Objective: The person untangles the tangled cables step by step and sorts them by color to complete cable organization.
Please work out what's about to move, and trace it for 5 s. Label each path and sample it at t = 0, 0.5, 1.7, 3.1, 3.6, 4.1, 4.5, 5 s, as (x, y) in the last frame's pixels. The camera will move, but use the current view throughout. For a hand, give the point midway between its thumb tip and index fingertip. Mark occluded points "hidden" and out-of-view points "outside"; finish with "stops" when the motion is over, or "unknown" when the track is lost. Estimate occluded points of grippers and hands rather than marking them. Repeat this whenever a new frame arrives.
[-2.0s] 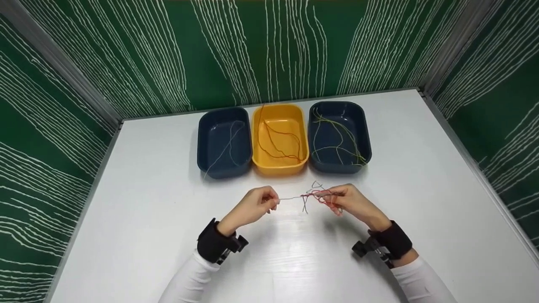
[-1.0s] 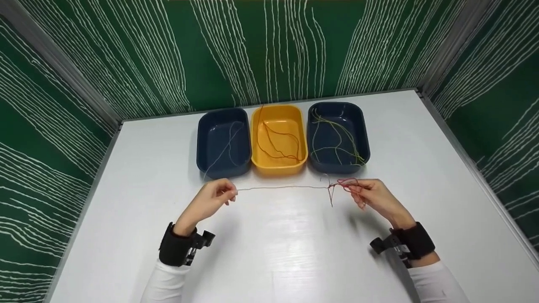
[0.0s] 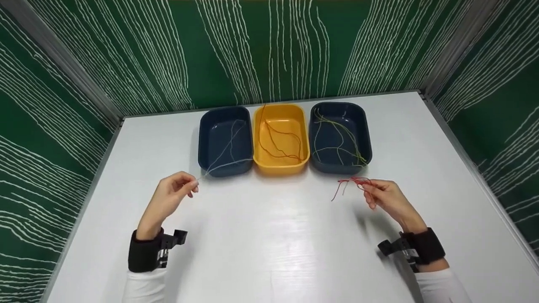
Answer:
gray cable: (227, 164) (224, 150) (225, 136) (230, 143) stops
red cable: (349, 182) (342, 186) (340, 191) (336, 191) (329, 189) (321, 187) (314, 187) (312, 192)
red cable: (360, 183) (353, 189) (351, 194) (347, 194) (341, 192) (332, 190) (325, 191) (322, 193)
left hand: (208, 182) (205, 170) (217, 154) (226, 161) (251, 172) (290, 190) (307, 199) (306, 202)
right hand: (372, 186) (362, 187) (359, 193) (353, 194) (347, 191) (337, 190) (330, 191) (328, 194)

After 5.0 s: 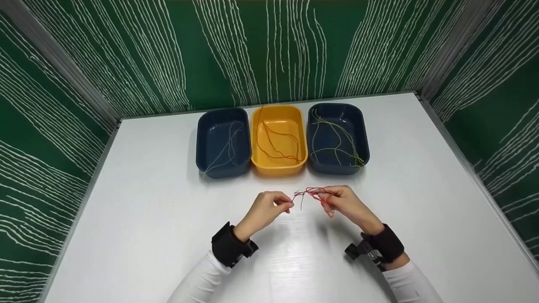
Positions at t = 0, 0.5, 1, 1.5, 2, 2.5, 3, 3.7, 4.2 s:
red cable: (310, 193) (305, 197) (303, 195) (298, 190) (272, 174) (266, 153) (265, 141) (271, 135) (276, 140)
red cable: (320, 194) (329, 191) (340, 183) (350, 183) (358, 183) (356, 185) (353, 186) (349, 186) (347, 185)
left hand: (304, 203) (292, 204) (280, 205) (260, 200) (248, 187) (247, 177) (246, 165) (261, 153) (271, 150)
right hand: (325, 194) (334, 194) (345, 187) (359, 185) (368, 185) (365, 188) (362, 188) (358, 188) (355, 188)

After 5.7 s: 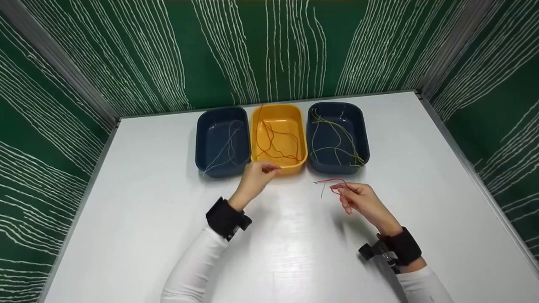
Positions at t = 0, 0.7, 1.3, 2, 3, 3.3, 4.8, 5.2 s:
gray cable: (324, 187) (308, 190) (309, 190) (301, 186) (226, 157) (216, 149) (212, 133) (215, 135)
red cable: (336, 184) (322, 186) (319, 190) (332, 190) (350, 185) (351, 184) (339, 189) (339, 189)
left hand: (292, 168) (312, 197) (307, 197) (271, 187) (213, 171) (198, 163) (201, 151) (209, 153)
right hand: (344, 187) (329, 189) (329, 193) (342, 192) (359, 185) (359, 186) (349, 192) (348, 192)

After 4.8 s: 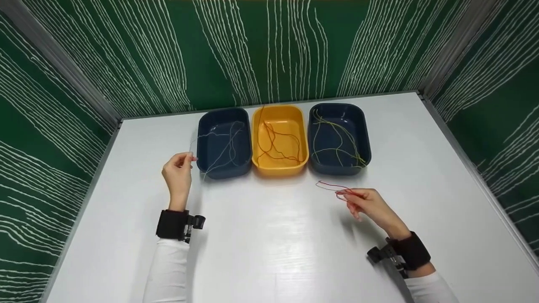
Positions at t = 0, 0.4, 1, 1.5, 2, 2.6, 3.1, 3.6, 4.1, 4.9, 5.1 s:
gray cable: (214, 135) (217, 136) (223, 140) (229, 145) stops
gray cable: (330, 190) (330, 190) (330, 190) (329, 192) (329, 193) (327, 193) (323, 192) (314, 192) (306, 195) stops
red cable: (341, 191) (341, 191) (340, 192) (340, 193) (340, 193) (338, 193) (333, 193) (324, 192) (317, 195) stops
left hand: (203, 152) (211, 154) (224, 159) (229, 164) (223, 164) (219, 162) (245, 165) (281, 179) (297, 189) stops
right hand: (351, 194) (350, 194) (349, 195) (348, 195) (349, 196) (347, 196) (342, 195) (334, 195) (325, 198) stops

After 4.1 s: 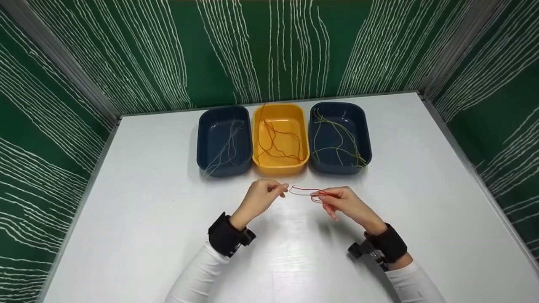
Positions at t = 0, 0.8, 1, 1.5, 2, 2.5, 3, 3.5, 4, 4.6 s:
gray cable: (307, 194) (305, 197) (304, 197) (292, 187) (252, 167) (237, 152) (224, 141) (222, 138) (222, 140) (226, 145)
red cable: (318, 194) (317, 196) (318, 197) (330, 195) (336, 194) stops
left hand: (298, 188) (298, 191) (295, 189) (275, 179) (245, 168) (227, 159) (214, 152) (214, 147) (215, 147) (222, 151)
right hand: (326, 197) (325, 200) (327, 200) (340, 197) (345, 194) stops

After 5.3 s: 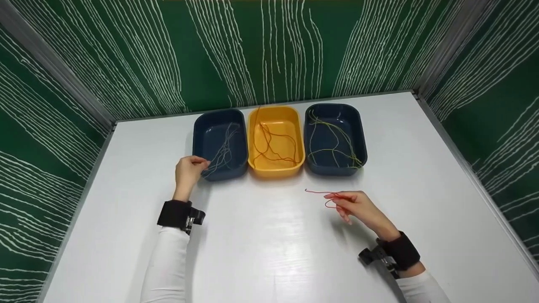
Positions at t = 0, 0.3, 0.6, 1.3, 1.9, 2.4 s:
red cable: (331, 196) (329, 197) (325, 191) (308, 159) (288, 143) (281, 143)
left hand: (218, 160) (216, 163) (222, 170) (235, 192) (238, 201) (241, 205)
right hand: (339, 198) (338, 197) (333, 191) (320, 160) (298, 143) (294, 142)

